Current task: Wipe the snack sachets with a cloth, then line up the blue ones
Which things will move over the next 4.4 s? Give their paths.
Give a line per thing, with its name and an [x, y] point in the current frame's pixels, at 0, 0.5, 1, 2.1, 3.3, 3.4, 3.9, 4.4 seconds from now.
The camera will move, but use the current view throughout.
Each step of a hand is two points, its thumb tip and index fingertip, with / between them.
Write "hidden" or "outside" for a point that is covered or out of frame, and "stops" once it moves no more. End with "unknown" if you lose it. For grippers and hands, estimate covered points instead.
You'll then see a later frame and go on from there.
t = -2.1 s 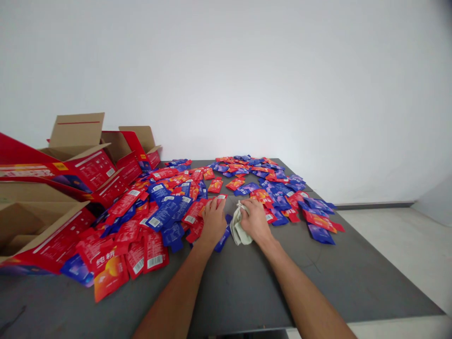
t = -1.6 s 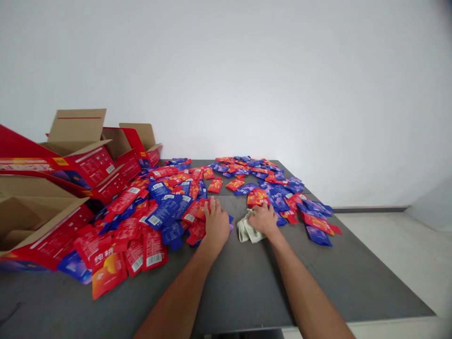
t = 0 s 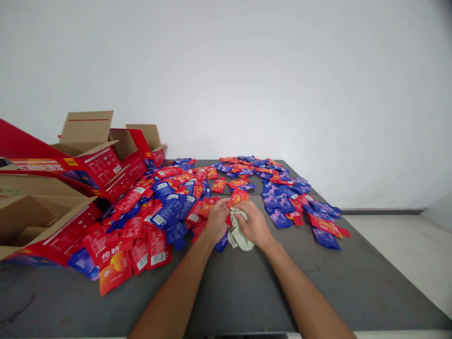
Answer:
pale green cloth: [239, 235] [242, 230] [236, 236] [234, 238] [247, 240] [246, 235] [241, 237] [239, 235]
red snack sachet: hidden hidden hidden hidden [241, 215] [234, 211] [236, 204] [235, 206]
left hand: [234, 210]/[234, 200] [232, 224]/[243, 200] [228, 212]/[228, 194] [232, 202]/[238, 199] [238, 222]/[243, 208] [235, 217]/[239, 205] [235, 225]/[238, 196] [236, 222]/[237, 199]
right hand: [238, 214]/[232, 209] [248, 206]/[243, 201] [236, 214]/[228, 211] [232, 217]/[226, 213] [250, 216]/[246, 214] [248, 212]/[245, 208] [239, 212]/[233, 208] [239, 212]/[231, 207]

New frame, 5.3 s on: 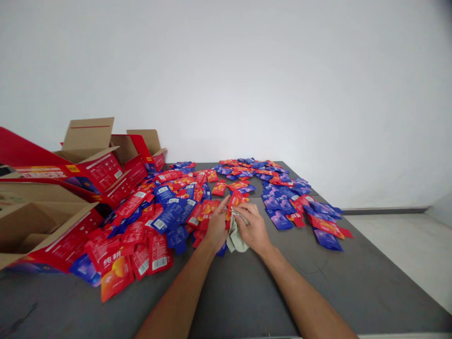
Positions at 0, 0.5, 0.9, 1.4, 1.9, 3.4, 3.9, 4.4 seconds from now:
pale green cloth: [235, 238] [241, 236] [243, 239] [248, 234] [248, 229] [237, 232] [238, 236] [236, 232]
red snack sachet: [232, 204] [234, 215] [232, 208] hidden hidden hidden hidden hidden
red snack sachet: [240, 201] [240, 201] [240, 201] [240, 201] [245, 198] [233, 208] [237, 200] [233, 211]
left hand: [233, 208]/[233, 197] [237, 209]/[242, 206] [232, 214]/[235, 204] [236, 207]/[238, 207] [237, 203]/[241, 198] [234, 222]/[237, 201] [235, 216]/[232, 200] [235, 212]/[236, 206]
right hand: [237, 216]/[231, 209] [244, 212]/[238, 205] [246, 217]/[239, 214] [249, 213]/[247, 212] [252, 209]/[248, 207] [242, 212]/[235, 204] [237, 217]/[229, 210] [240, 214]/[236, 205]

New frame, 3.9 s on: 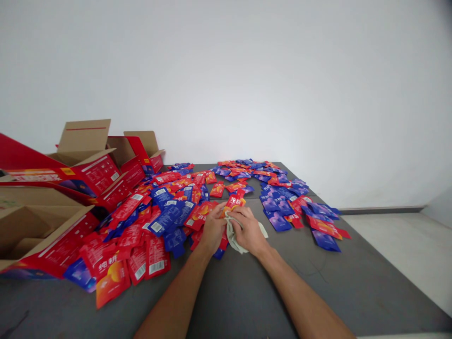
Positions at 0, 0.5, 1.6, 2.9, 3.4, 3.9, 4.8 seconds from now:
pale green cloth: [235, 238] [233, 235] [235, 242] [240, 223] [236, 231] stops
red snack sachet: [234, 202] [230, 213] [219, 214] hidden hidden hidden hidden
red snack sachet: [217, 190] [217, 190] [217, 190] [220, 185] [237, 194] [235, 205] [235, 206]
left hand: [232, 218]/[230, 202] [232, 214]/[234, 208] [217, 214]/[219, 203] [222, 190]/[221, 187] [232, 214]/[236, 201] [235, 222]/[237, 203] [232, 226]/[237, 202]
right hand: [234, 219]/[227, 213] [237, 216]/[233, 207] [235, 221]/[227, 216] [239, 201]/[234, 199] [239, 211]/[233, 204] stops

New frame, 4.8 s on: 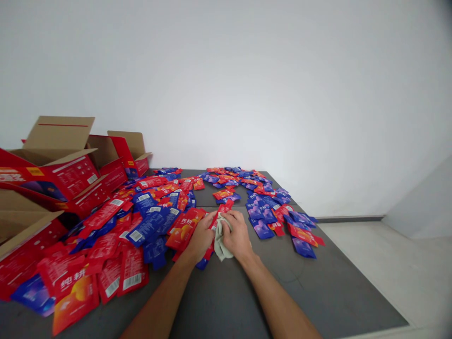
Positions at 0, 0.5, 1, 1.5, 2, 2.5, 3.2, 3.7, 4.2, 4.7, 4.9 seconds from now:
pale green cloth: [221, 242] [221, 241] [215, 247] [217, 252] [228, 255] [230, 249] [233, 241] [233, 239] [229, 242] [230, 239] [226, 243]
red snack sachet: [222, 214] [213, 212] [216, 212] [220, 212] [194, 217] hidden hidden hidden hidden hidden hidden
blue snack sachet: [230, 199] [230, 199] [230, 199] [230, 199] [230, 199] [230, 199] [234, 197] [235, 200] [227, 209] [222, 222] [224, 213]
left hand: [217, 234]/[224, 210] [213, 216]/[208, 203] [215, 214]/[217, 207] [218, 216]/[222, 210] [196, 221]/[196, 210] [209, 220]/[212, 217] [231, 202]/[232, 199] [229, 204]/[230, 205] [226, 219]/[228, 210] [222, 238]/[228, 211] [221, 233]/[223, 208]
right hand: [226, 222]/[220, 214] [226, 221]/[221, 214] [219, 226]/[212, 218] [221, 225]/[214, 218] [230, 225]/[222, 221] [233, 222]/[227, 218] [240, 217]/[235, 215] [242, 217]/[236, 213] [232, 218]/[227, 211] [235, 215]/[231, 207] [228, 221]/[221, 214]

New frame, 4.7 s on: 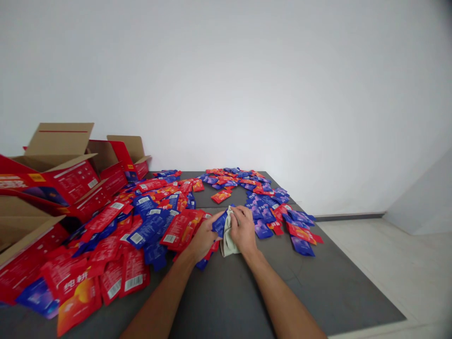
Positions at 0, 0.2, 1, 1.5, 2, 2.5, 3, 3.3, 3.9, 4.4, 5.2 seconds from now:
pale green cloth: [228, 239] [225, 243] [222, 246] [221, 242] [215, 254] [215, 251] [230, 237] [231, 237] [230, 237] [219, 248] [218, 246]
blue snack sachet: [220, 222] [222, 214] [218, 221] [216, 223] [204, 207] [175, 216] [173, 225] stops
red snack sachet: [221, 196] [221, 196] [221, 196] [221, 196] [221, 196] [221, 196] [221, 196] [221, 195] [222, 202] [215, 213] [210, 216]
left hand: [221, 238]/[227, 211] [220, 233]/[222, 209] [220, 223]/[220, 212] [218, 214]/[225, 213] [202, 214]/[206, 204] [189, 224]/[190, 220] [220, 208]/[223, 202] [225, 204]/[224, 198] [220, 207]/[224, 204] [216, 234]/[221, 209] [208, 219]/[204, 205]
right hand: [233, 216]/[229, 208] [226, 221]/[219, 214] [226, 221]/[220, 212] [228, 218]/[223, 210] [214, 229]/[207, 223] [215, 225]/[209, 220] [234, 215]/[229, 210] [236, 215]/[231, 210] [236, 213]/[232, 208] [220, 223]/[213, 216] [222, 223]/[216, 215]

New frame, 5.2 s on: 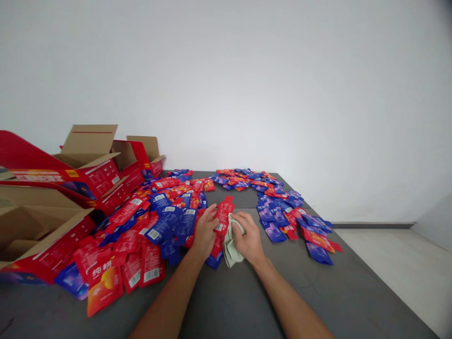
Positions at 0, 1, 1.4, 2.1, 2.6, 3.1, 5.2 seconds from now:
pale green cloth: [232, 247] [230, 268] [239, 271] [278, 269] [271, 274] [252, 266] [229, 258]
red snack sachet: [223, 216] [193, 219] [182, 220] [181, 228] stops
blue snack sachet: [274, 232] [274, 232] [274, 232] [269, 225] [258, 222] [248, 220] [225, 218]
right hand: [236, 223]/[230, 215] [227, 231]/[219, 227] [235, 237]/[228, 234] [278, 235]/[276, 230] [266, 245]/[261, 236] [251, 235]/[245, 226] [233, 229]/[226, 222]

